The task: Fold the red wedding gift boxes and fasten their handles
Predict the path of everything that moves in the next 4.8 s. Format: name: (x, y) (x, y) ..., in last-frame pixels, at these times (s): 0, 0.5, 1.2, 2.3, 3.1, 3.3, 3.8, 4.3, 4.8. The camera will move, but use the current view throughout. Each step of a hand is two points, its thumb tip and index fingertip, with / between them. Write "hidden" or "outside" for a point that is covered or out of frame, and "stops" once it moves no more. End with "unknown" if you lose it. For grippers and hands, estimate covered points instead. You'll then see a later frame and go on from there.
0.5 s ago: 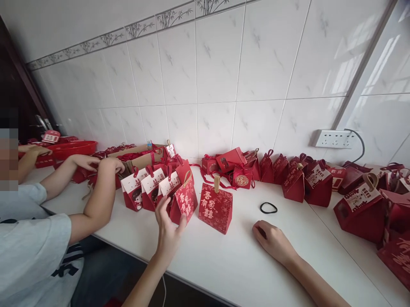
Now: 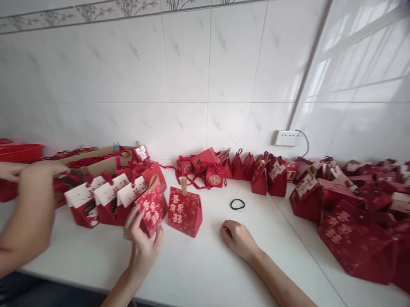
red floral gift box with gold loop handle: (185, 211) (186, 211) (229, 221) (225, 235) stops
left hand: (163, 220)/(148, 207) (186, 188)/(183, 186) (226, 212)/(223, 211) (223, 213)/(234, 208) stops
right hand: (224, 229)/(222, 235) (220, 224)/(221, 215) (236, 202)/(235, 201) (234, 214)/(231, 217) stops

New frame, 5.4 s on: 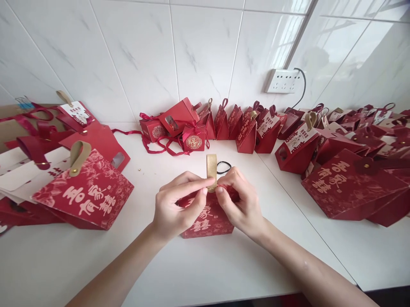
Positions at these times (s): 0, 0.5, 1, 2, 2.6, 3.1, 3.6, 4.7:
left hand: (205, 188)/(220, 181) (205, 188)/(220, 184) (207, 191)/(221, 186) (206, 191)/(204, 176) (206, 190)/(204, 183) (207, 189)/(208, 193) stops

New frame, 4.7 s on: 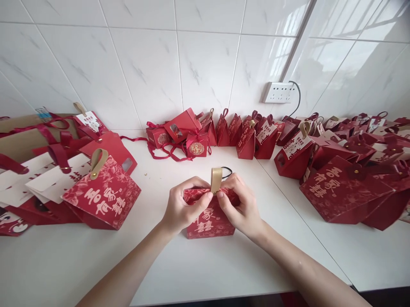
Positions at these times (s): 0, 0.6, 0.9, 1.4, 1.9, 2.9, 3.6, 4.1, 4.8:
red floral gift box with gold loop handle: (209, 213) (209, 213) (209, 212) (211, 210) (215, 165) (216, 183) (225, 173) (216, 172) (216, 180)
left hand: (211, 190)/(210, 194) (211, 190)/(208, 196) (212, 190)/(206, 197) (205, 187)/(204, 177) (207, 191)/(195, 161) (194, 168)/(203, 177) (205, 179)/(208, 174) (195, 172)/(199, 181) (207, 189)/(187, 164)
right hand: (220, 190)/(220, 196) (222, 189)/(224, 198) (222, 188)/(225, 198) (225, 209)/(221, 198) (230, 168)/(224, 168) (235, 166)/(227, 181) (236, 172)/(240, 182) (243, 164)/(240, 188) (236, 173)/(235, 166)

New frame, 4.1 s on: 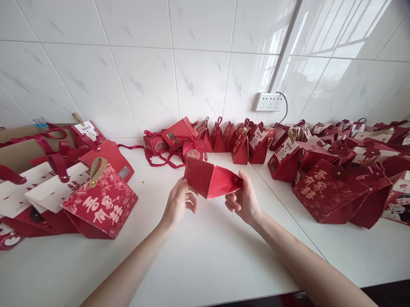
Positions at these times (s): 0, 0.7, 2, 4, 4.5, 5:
left hand: (191, 179)/(195, 188) (203, 196)/(184, 172) unknown
right hand: (236, 170)/(235, 194) (230, 179)/(229, 173) unknown

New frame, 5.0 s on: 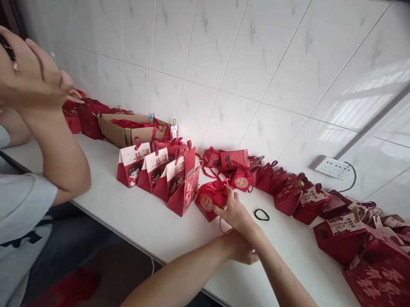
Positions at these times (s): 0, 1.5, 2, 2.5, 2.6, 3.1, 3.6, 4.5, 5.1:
red square gift box with ribbon and rope handles: (213, 200) (251, 223) (253, 226) (257, 230) (257, 227) (250, 223) stops
left hand: (259, 256)/(260, 251) (251, 205)/(245, 212) (254, 208)/(245, 216) (253, 208)/(248, 218) (249, 205)/(245, 215) (243, 197)/(238, 205) (226, 184)/(222, 190) (213, 179)/(213, 184) (238, 190)/(242, 191)
right hand: (217, 204)/(223, 187) (278, 219)/(279, 231) (293, 218)/(285, 232) (290, 213)/(287, 222) (293, 214)/(291, 223) (310, 222)/(310, 227) (320, 227)/(320, 232) (320, 229)/(322, 238) (277, 222)/(273, 235)

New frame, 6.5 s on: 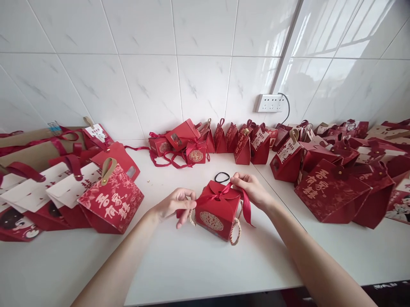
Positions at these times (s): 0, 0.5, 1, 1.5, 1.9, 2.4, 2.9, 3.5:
red square gift box with ribbon and rope handles: (217, 211) (219, 214) (217, 211) (216, 210) (217, 213) (217, 212) (212, 215) (212, 242)
left hand: (199, 204)/(189, 207) (180, 198)/(189, 207) (188, 202)/(181, 203) (196, 200)/(182, 205) (196, 203)/(187, 209) (194, 204)/(185, 209) (157, 186)/(155, 192) (192, 139)/(211, 130)
right hand: (228, 178)/(235, 185) (233, 186)/(246, 202) (231, 195)/(240, 199) (231, 198)/(240, 203) (235, 200)/(242, 203) (238, 199)/(246, 199) (268, 174)/(265, 181) (253, 138)/(217, 145)

